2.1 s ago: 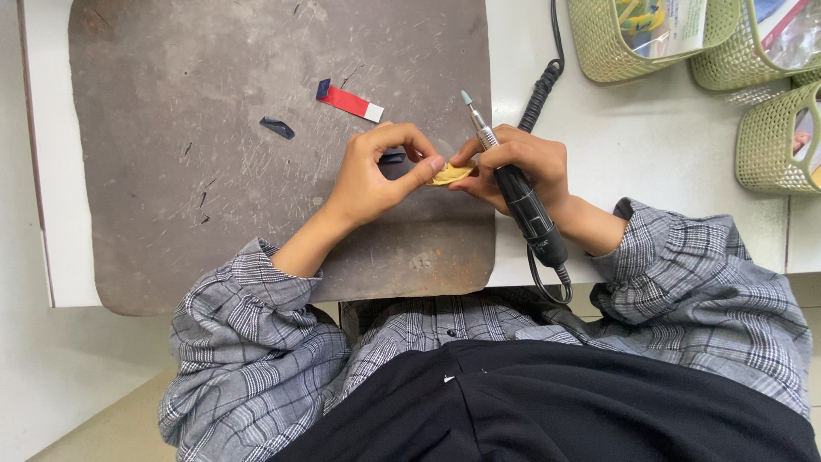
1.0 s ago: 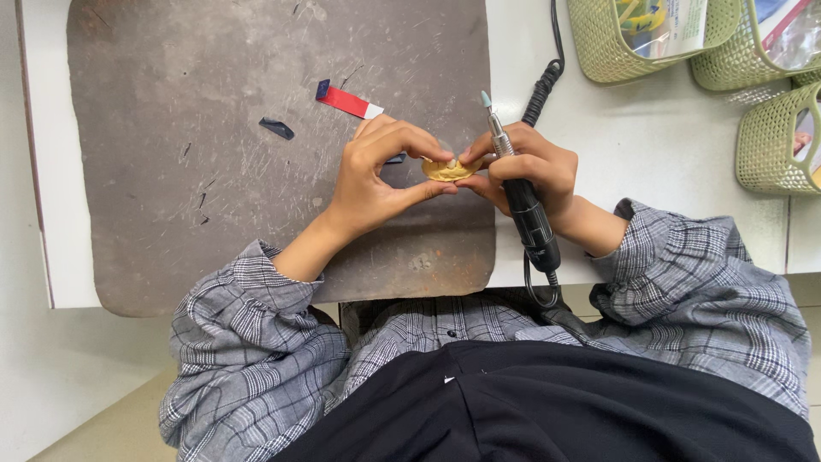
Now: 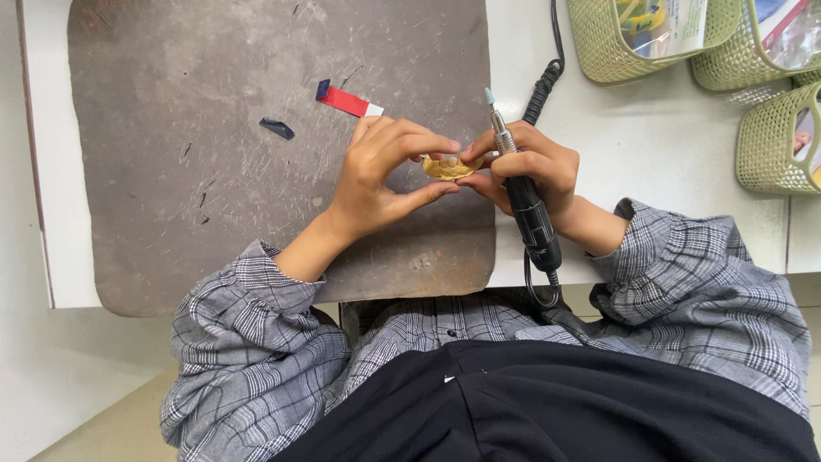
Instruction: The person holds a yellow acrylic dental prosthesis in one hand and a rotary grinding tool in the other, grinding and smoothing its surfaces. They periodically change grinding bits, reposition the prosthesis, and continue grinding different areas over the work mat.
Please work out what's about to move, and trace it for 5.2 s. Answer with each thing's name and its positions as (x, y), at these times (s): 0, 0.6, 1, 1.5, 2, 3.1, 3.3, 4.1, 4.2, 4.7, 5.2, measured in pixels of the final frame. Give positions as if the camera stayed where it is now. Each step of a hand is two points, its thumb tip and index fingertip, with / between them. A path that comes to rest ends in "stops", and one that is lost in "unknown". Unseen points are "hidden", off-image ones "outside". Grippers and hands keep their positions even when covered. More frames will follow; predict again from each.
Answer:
black rotary grinding handpiece: (527, 208) (521, 208) (519, 209) (518, 211) (520, 209) (497, 199) (488, 209) (544, 203) (545, 204) (545, 207) (562, 221)
yellow dental arch model: (446, 168) (446, 168) (447, 169) (452, 171) (446, 166) (442, 145) (443, 152) (460, 160) (460, 156) (456, 152) (460, 159)
tiny ivory dental crown: (453, 160) (450, 165) (450, 164) (450, 164) (451, 164) (424, 136) (432, 140) (464, 172) (463, 173) (462, 175) (454, 170)
left hand: (454, 192)/(448, 149) (437, 170)/(437, 158) (443, 166)/(439, 156) (443, 162)/(435, 161) (445, 170)/(440, 160) (418, 140)/(422, 139) (422, 141)/(431, 144) (451, 178)/(450, 160) (453, 181)/(454, 164) (453, 184)/(460, 166) (447, 175)/(449, 164)
right hand: (462, 182)/(491, 168) (458, 183)/(488, 171) (455, 185)/(485, 174) (453, 187)/(484, 173) (456, 184)/(486, 171) (466, 168)/(465, 157) (447, 190)/(465, 171) (474, 174)/(509, 164) (473, 175)/(509, 162) (471, 177)/(507, 163) (517, 224)/(486, 174)

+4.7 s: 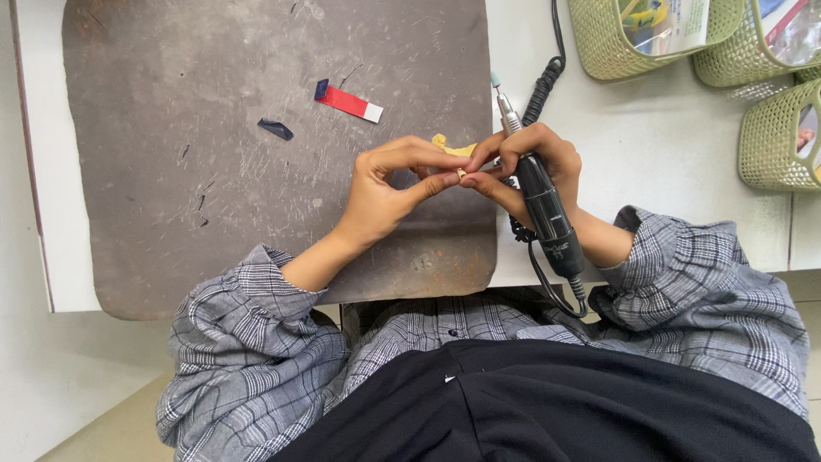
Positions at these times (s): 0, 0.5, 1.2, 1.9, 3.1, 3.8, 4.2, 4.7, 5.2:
black rotary grinding handpiece: (544, 203) (561, 217) (584, 213) (583, 211) (586, 203) (584, 203) (584, 198) (562, 167) (547, 174)
left hand: (452, 181)/(458, 163) (446, 172)/(447, 161) (449, 171)/(448, 161) (449, 171)/(447, 163) (449, 172)/(448, 161) (448, 172)/(446, 161) (445, 165)/(446, 155) (452, 177)/(458, 161) (449, 163)/(447, 148)
right hand: (470, 174)/(505, 159) (516, 220)/(484, 171) (517, 194)/(507, 176) (512, 188)/(504, 177) (514, 182)/(505, 173) (510, 182)/(501, 175) (517, 177)/(502, 165) (477, 165)/(494, 145) (469, 168)/(493, 144)

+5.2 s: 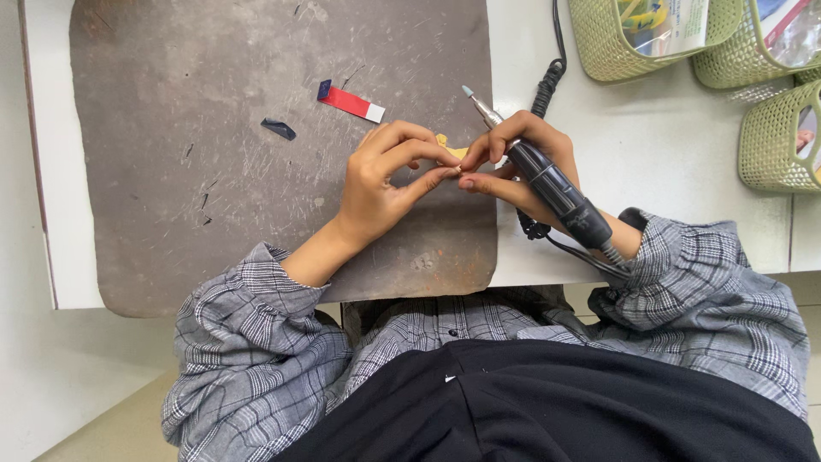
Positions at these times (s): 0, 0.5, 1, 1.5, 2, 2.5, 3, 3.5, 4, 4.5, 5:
black rotary grinding handpiece: (548, 181) (549, 171) (554, 154) (552, 152) (553, 156) (545, 181) (537, 188) (547, 181) (544, 191) (548, 180) (554, 177)
yellow dental arch model: (453, 150) (449, 147) (448, 160) (450, 160) (451, 158) (450, 157) (451, 155) (449, 155) (444, 167) (443, 174) (447, 159)
tiny ivory dental crown: (458, 168) (460, 163) (461, 158) (463, 154) (464, 152) (462, 152) (461, 158) (461, 164) (460, 170) (459, 178) (463, 166)
left hand: (450, 169)/(448, 155) (449, 171)/(444, 153) (442, 186)/(447, 152) (447, 176)/(443, 153) (449, 176)/(446, 148) (449, 173)/(442, 145) (449, 171)/(444, 143) (452, 171)/(452, 145) (446, 183)/(452, 159) (444, 178)/(447, 161) (459, 188)/(443, 134)
right hand: (470, 174)/(494, 151) (470, 162)/(490, 151) (474, 164)/(499, 141) (472, 153)/(501, 135) (472, 159)/(502, 134) (469, 161)/(501, 143) (469, 167)/(498, 154) (470, 153)/(495, 143) (471, 173)/(494, 161) (469, 176)/(498, 161) (474, 163)/(505, 147)

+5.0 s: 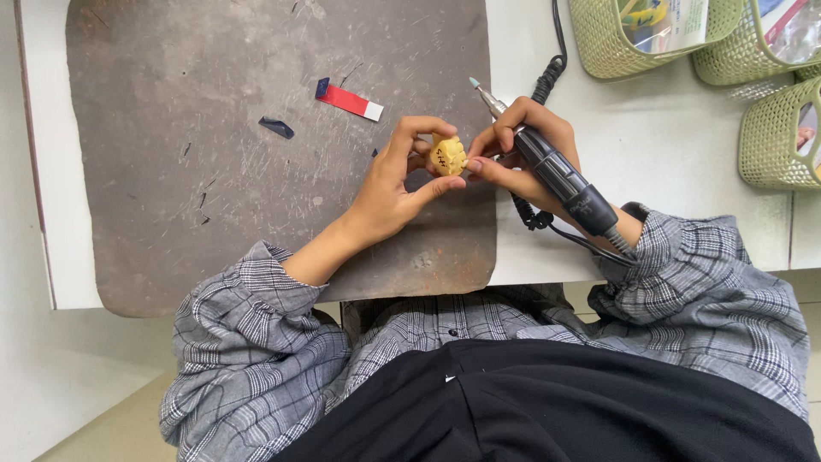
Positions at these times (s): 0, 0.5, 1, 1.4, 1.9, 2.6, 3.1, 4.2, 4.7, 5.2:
black rotary grinding handpiece: (555, 173) (555, 180) (556, 166) (559, 169) (555, 169) (554, 178) (548, 188) (541, 193) (533, 202) (522, 207)
tiny ivory dental crown: (464, 163) (464, 164) (466, 160) (468, 156) (465, 160) (463, 163) (450, 159) (446, 157) (445, 160) (440, 162)
left hand: (460, 184)/(444, 130) (458, 186)/(453, 126) (459, 178)/(458, 119) (456, 173)/(445, 116) (457, 178)/(458, 118) (458, 185)/(445, 130) (456, 178)/(428, 129) (436, 157)/(438, 149) (436, 165)/(434, 153) (433, 166)/(430, 152)
right hand: (476, 159)/(507, 144) (477, 162)/(506, 148) (475, 157)/(505, 139) (479, 153)/(512, 135) (474, 156)/(506, 140) (473, 157)/(505, 147) (473, 161)/(503, 154) (469, 164)/(502, 155) (465, 170)/(498, 164) (458, 175)/(488, 168)

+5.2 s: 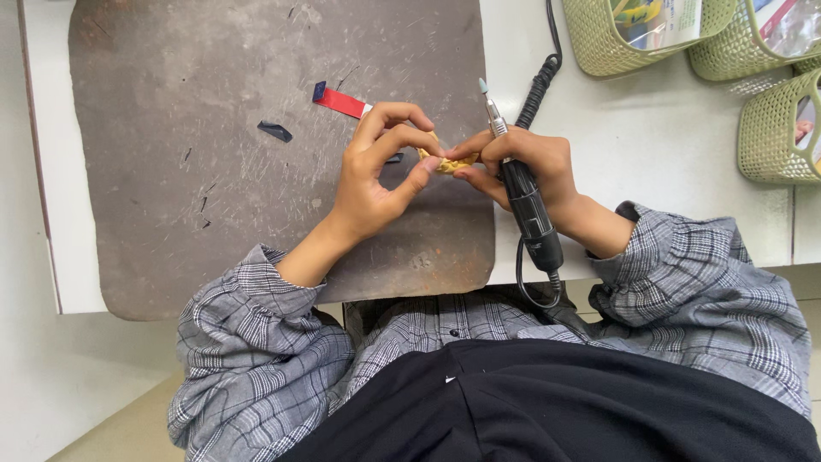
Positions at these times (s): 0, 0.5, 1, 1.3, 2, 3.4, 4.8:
black rotary grinding handpiece: (525, 204) (501, 198) (561, 221) (548, 231) (563, 232) (559, 229) (559, 226)
yellow dental arch model: (448, 163) (446, 140) (451, 140) stops
tiny ivory dental crown: (441, 160) (428, 148) (442, 156) (448, 160) stops
left hand: (434, 164)/(431, 151) (419, 151)/(422, 143) (433, 158)/(436, 150) (438, 162)/(442, 155) (442, 169)/(446, 155) stops
right hand: (460, 173)/(489, 166) (453, 174)/(470, 158) (486, 195)/(481, 162) (475, 206)/(481, 175) (491, 202)/(486, 185) (484, 193)/(480, 181) (487, 194)/(482, 180)

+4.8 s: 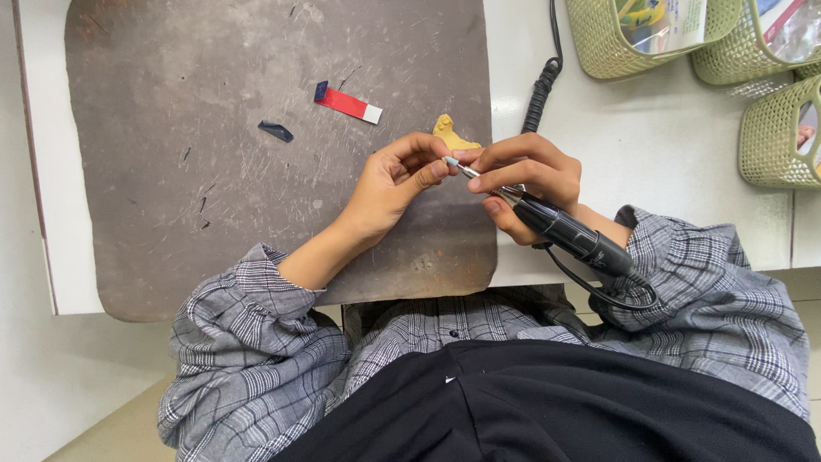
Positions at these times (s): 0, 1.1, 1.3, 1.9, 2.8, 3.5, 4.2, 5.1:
black rotary grinding handpiece: (557, 226) (551, 226) (552, 226) (562, 228) (550, 237) (558, 232) (562, 230) (572, 214)
right hand: (485, 194)/(480, 180) (480, 195)/(475, 180) (479, 195)/(474, 180) (495, 204)/(491, 174) (484, 219)/(481, 186) (487, 202)/(481, 187) (488, 201)/(479, 186) (494, 194)/(483, 184)

